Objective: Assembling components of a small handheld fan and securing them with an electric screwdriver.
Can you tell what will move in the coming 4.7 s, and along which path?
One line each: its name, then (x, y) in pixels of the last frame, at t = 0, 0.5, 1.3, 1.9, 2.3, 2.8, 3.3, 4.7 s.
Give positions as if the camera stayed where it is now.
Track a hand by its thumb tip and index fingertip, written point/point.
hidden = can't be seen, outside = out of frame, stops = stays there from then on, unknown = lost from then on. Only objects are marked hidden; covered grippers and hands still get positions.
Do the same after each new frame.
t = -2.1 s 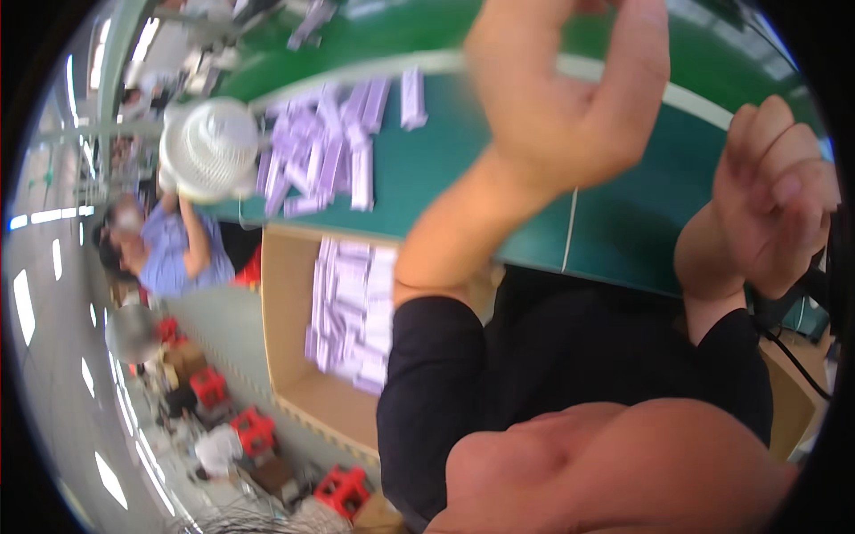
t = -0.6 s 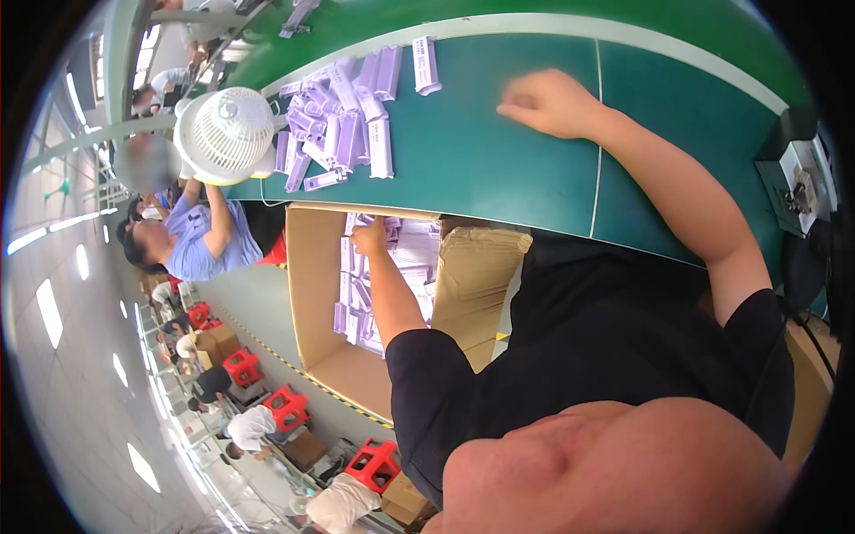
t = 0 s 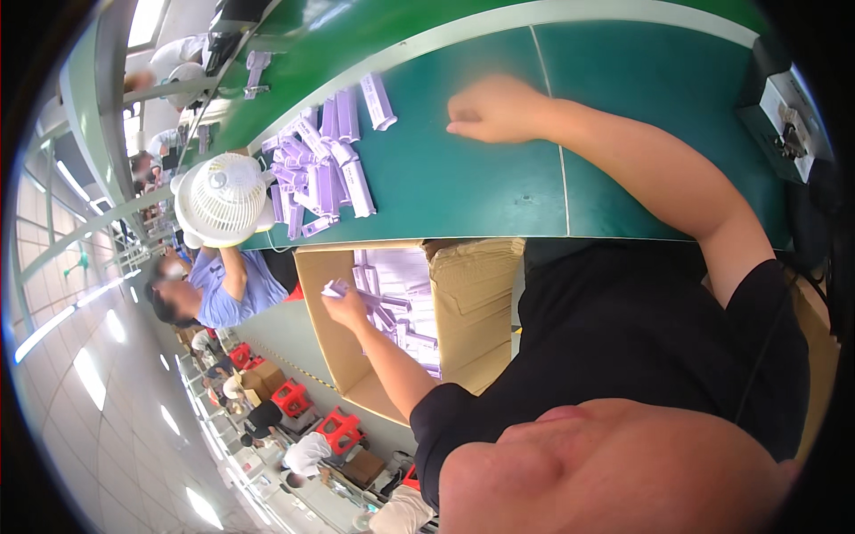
bunch of purple handle shells: (335, 288) (378, 159) (381, 201) stops
bunch of purple handle shells: hidden hidden hidden (403, 324) (386, 332) (335, 204) (381, 126) (381, 144)
left hand: (348, 285)/(330, 283) (392, 171)/(366, 143) (389, 313)/(366, 330) (412, 322)/(396, 331) (395, 331)/(387, 332) (346, 218)/(310, 201) (392, 152)/(371, 114) (386, 282)/(360, 291)

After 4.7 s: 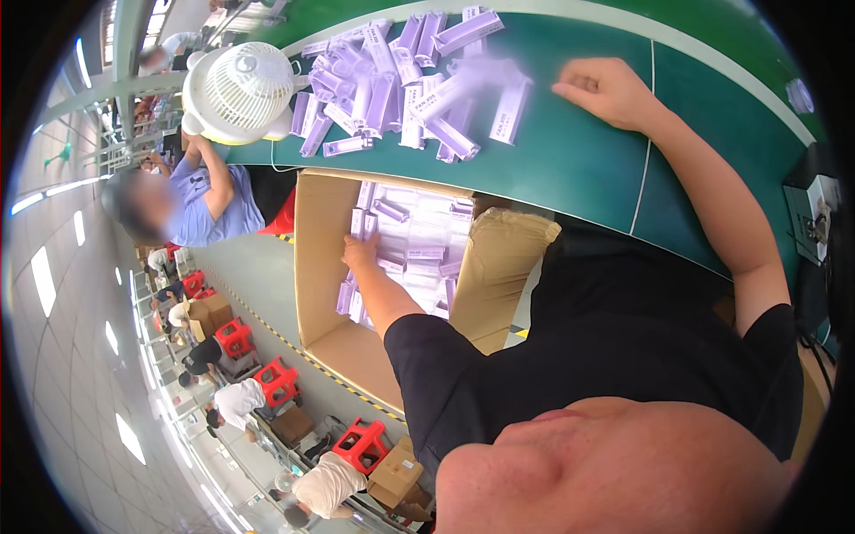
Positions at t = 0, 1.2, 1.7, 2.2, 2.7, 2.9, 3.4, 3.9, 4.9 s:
purple fan handle shell: (362, 224) (297, 185) (588, 36) (586, 21) outside outside (656, 12) (678, 22) (697, 48)
round purple fan head: hidden hidden hidden (756, 42) (733, 78) (731, 98) (730, 100) (728, 100) (742, 121)
left hand: (377, 237)/(346, 239) (324, 206)/(300, 204) (565, 60)/(557, 28) (580, 40)/outside outside/(642, 0) outside (655, 12)/(666, 20) (694, 42)/(683, 23) (714, 84)/(706, 55)

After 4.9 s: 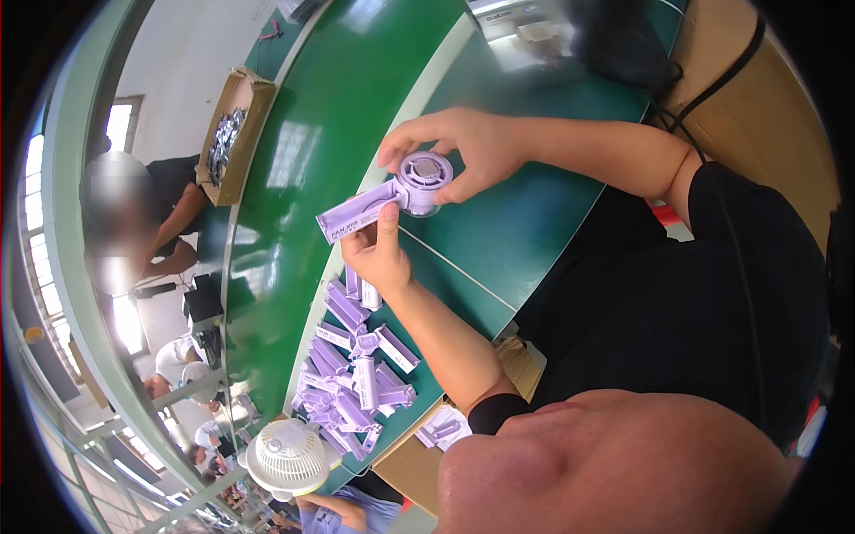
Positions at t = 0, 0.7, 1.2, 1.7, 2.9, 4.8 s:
purple fan handle shell: (358, 211) (460, 172) (500, 155) (504, 155) (505, 156) (393, 166)
round purple fan head: (422, 180) (506, 176) (521, 174) (521, 178) (523, 181) (442, 188)
black electric screwdriver: (608, 24) (608, 24) (627, 1) outside outside hidden
left hand: (389, 204)/(367, 195) (469, 184)/(438, 154) (491, 176)/(468, 145) (471, 171)/(465, 136) (471, 156)/(473, 135) (422, 146)/(408, 144)
right hand: (443, 198)/(384, 164) (507, 206)/(476, 162) (607, 7)/outside outside outside/(286, 25) unknown

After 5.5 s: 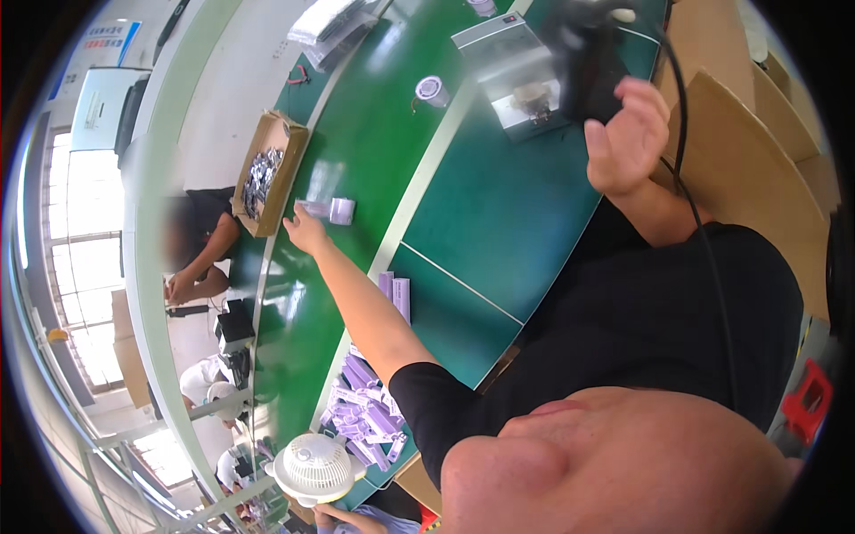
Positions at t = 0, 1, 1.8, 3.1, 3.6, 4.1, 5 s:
purple fan handle shell: (385, 286) (367, 269) (426, 226) (440, 243) (459, 229) (490, 210) (508, 184)
round purple fan head: (432, 91) (415, 109) (474, 186) (497, 201) (507, 205) (522, 202) (531, 198)
left hand: (296, 204)/(283, 218) (373, 275)/(364, 274) (407, 234)/(418, 228) (446, 256)/(408, 248) (475, 239)/(420, 232) (495, 227)/(460, 203) (507, 189)/(493, 162)
right hand: (579, 119)/(618, 89) (408, 121)/(407, 92) (483, 221)/(465, 189) (512, 230)/(488, 202) (520, 234)/(495, 199) (535, 231)/(507, 196) (581, 22)/(535, 9)

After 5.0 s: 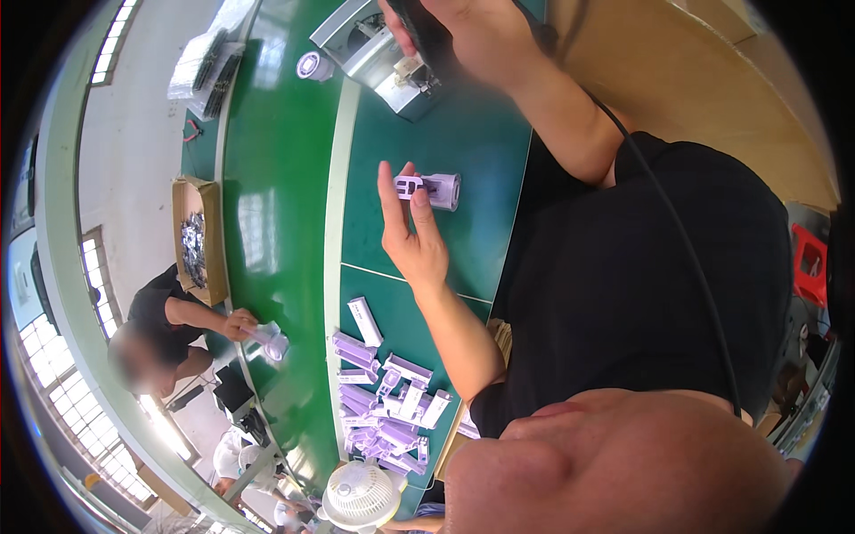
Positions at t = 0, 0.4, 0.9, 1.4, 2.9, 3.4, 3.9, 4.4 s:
black electric screwdriver: (425, 27) (370, 26) (344, 66) (209, 129) (261, 202) (265, 217) (437, 16) (461, 24)
purple fan handle shell: (414, 188) (413, 196) (405, 199) (410, 200) (436, 193) (430, 201) (300, 253) (254, 305)
round purple fan head: (445, 192) (445, 204) (434, 212) (441, 214) (463, 195) (453, 203) (338, 246) (270, 310)
left hand: (419, 188)/(394, 164) (422, 187)/(399, 164) (420, 184)/(398, 160) (418, 185)/(398, 159) (405, 200)/(397, 173) (410, 199)/(405, 176) (282, 240)/(283, 244) (258, 290)/(250, 303)
right hand: outside (376, 16)/(321, 4) unknown

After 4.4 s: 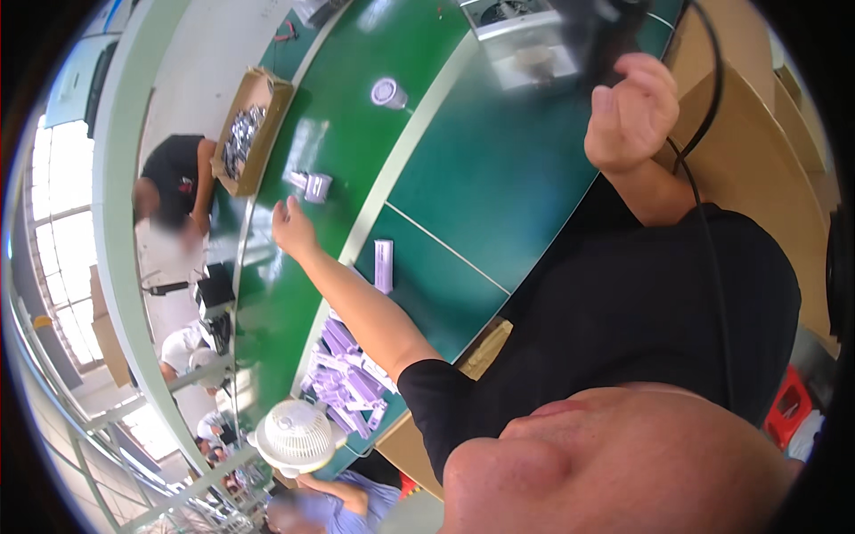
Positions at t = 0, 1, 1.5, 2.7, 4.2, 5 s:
black electric screwdriver: (612, 33) (612, 33) hidden hidden (604, 54) (560, 32)
purple fan handle shell: (383, 266) (371, 233) (410, 214) (425, 212) (493, 178) (505, 162)
round purple fan head: (389, 93) (418, 164) (473, 211) (488, 202) (518, 189) (523, 179)
left hand: (294, 193)/(279, 203) (352, 239)/(358, 224) (390, 224)/(399, 205) (412, 227)/(399, 204) (496, 188)/(478, 165) (486, 160)/(497, 139)
right hand: (591, 84)/(625, 62) (427, 175)/(402, 139) (493, 224)/(456, 199) (511, 217)/(474, 195) (619, 41)/outside (542, 4)/outside

